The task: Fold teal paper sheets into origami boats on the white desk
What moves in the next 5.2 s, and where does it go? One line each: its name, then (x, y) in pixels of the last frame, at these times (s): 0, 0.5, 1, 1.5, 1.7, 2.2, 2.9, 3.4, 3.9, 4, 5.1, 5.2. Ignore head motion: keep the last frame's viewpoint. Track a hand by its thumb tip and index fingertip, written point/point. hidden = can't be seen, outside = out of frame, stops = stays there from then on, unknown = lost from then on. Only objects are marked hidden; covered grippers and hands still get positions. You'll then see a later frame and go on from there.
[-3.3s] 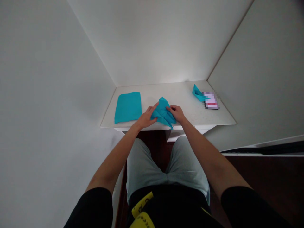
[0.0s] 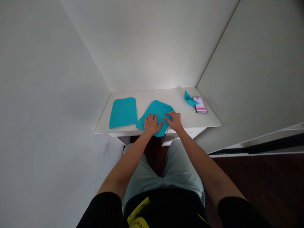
teal paper sheet: (157, 117) (163, 117) (167, 116) (166, 116) (166, 116) (167, 116) (166, 116) (166, 116) (166, 116) (166, 115) (136, 97) (124, 90)
left hand: (162, 121)/(156, 114) (164, 123)/(164, 115) (168, 121)/(169, 113) (168, 122)/(168, 113) (164, 118)/(163, 110) (165, 116)/(160, 109) (158, 119)/(152, 111) (160, 120)/(152, 111) (162, 122)/(157, 112) (164, 127)/(161, 116) (114, 85)/(115, 90) (97, 75)/(100, 82)
right hand: (165, 117)/(165, 115) (163, 121)/(162, 115) (167, 117)/(173, 112) (168, 111)/(175, 106) (168, 111)/(176, 106) (168, 111)/(176, 105) (170, 111)/(175, 105) (165, 115)/(167, 108) (172, 113)/(176, 106) (172, 113)/(175, 106) (184, 110)/(183, 110) (184, 110)/(183, 111)

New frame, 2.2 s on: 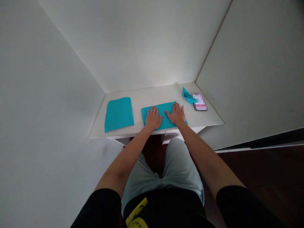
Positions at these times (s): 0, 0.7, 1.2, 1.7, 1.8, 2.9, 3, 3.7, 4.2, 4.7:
teal paper sheet: (163, 116) (163, 116) (163, 116) (163, 116) (163, 116) (127, 99) (113, 93) (115, 111) (117, 113) (118, 113)
left hand: (161, 116)/(157, 108) (155, 119)/(149, 111) (156, 120)/(148, 111) (158, 123)/(154, 112) (161, 128)/(157, 116) (102, 87)/(105, 93) (81, 79)/(86, 85) (124, 121)/(126, 118) (129, 115)/(127, 110) (130, 115)/(125, 109)
right hand: (165, 110)/(173, 104) (167, 111)/(173, 103) (162, 114)/(164, 106) (169, 112)/(173, 105) (169, 112)/(173, 104) (181, 109)/(181, 109) (181, 109)/(181, 109) (179, 110)/(179, 112) (178, 111)/(179, 113) (175, 113)/(177, 114)

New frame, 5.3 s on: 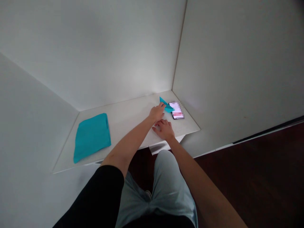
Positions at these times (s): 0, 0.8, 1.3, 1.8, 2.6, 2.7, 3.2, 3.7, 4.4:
teal origami paper sheet: (166, 106) (129, 131) (130, 132) (134, 132) (137, 130) (136, 130) (136, 130) (139, 130) (139, 129)
left hand: (163, 113)/(166, 107) (133, 136)/(133, 135) (139, 142)/(136, 134) (139, 142)/(138, 133) (138, 142)/(137, 132) (137, 141)/(135, 131) (131, 133)/(123, 127) (132, 135)/(129, 131) (126, 129)/(127, 131)
right hand: (153, 127)/(155, 127) (155, 126)/(157, 126) (150, 129)/(150, 125) (143, 134)/(143, 131) (146, 128)/(145, 127) (146, 128)/(145, 128) (147, 125)/(149, 125) (150, 122)/(152, 121) (151, 121)/(154, 120)

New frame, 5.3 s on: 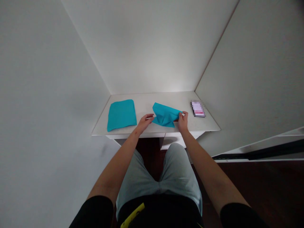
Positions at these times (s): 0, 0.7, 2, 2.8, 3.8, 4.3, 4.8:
teal origami paper sheet: (166, 115) (164, 108) (167, 117) (161, 114) (161, 117) (156, 119) (163, 121)
left hand: (154, 118)/(154, 115) (150, 110)/(152, 111) (165, 115)/(160, 115) (155, 118)/(153, 117) (149, 119)/(148, 123) (138, 117)/(136, 115) (164, 127)/(163, 118)
right hand: (180, 111)/(181, 113) (180, 111)/(182, 113) (174, 113)/(174, 115) (176, 112)/(176, 114) (174, 113)/(175, 115) (172, 113)/(173, 116) (158, 118)/(157, 115)

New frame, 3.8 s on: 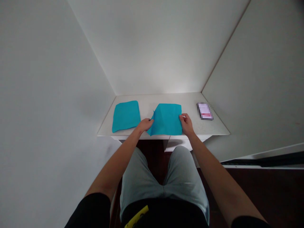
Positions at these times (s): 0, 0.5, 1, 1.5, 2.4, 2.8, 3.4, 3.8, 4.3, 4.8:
teal origami paper sheet: (166, 120) (161, 121) (168, 123) (166, 124) (167, 123) (166, 123) (167, 123) (167, 125) (131, 107) (129, 115)
left hand: (154, 121)/(152, 125) (143, 119)/(140, 117) (169, 130)/(167, 120) (162, 121)/(157, 113) (160, 127)/(154, 118) (160, 128)/(154, 118) (162, 129)/(158, 119) (166, 131)/(166, 131) (121, 108)/(122, 109) (125, 113)/(118, 108)
right hand: (180, 116)/(181, 117) (177, 115)/(179, 118) (163, 120)/(162, 117) (170, 120)/(173, 113) (170, 119)/(173, 112) (164, 125)/(166, 117) (173, 122)/(177, 115) (189, 115)/(189, 110) (170, 120)/(170, 117) (170, 121)/(171, 118)

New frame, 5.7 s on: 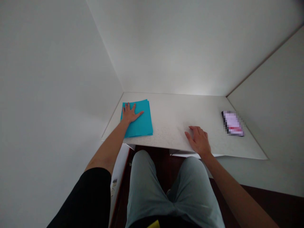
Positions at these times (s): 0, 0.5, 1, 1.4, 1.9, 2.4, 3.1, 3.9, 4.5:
teal origami paper sheet: (137, 118) (137, 118) (136, 118) (143, 122) (186, 140) (187, 135) (184, 131) (184, 130) (182, 135)
left hand: (142, 111)/(134, 104) (145, 119)/(138, 109) (133, 134)/(134, 130) (144, 137)/(148, 134) (177, 156)/(181, 155) (180, 142)/(180, 132) (179, 132)/(180, 123) (181, 135)/(178, 123) (172, 134)/(178, 132)
right hand: (187, 132)/(188, 127) (187, 132)/(188, 127) (187, 131)/(188, 127) (187, 130)/(188, 126) (210, 140)/(202, 133) (198, 146)/(194, 143) (184, 137)/(181, 126) (191, 130)/(192, 120) (188, 153)/(187, 141)

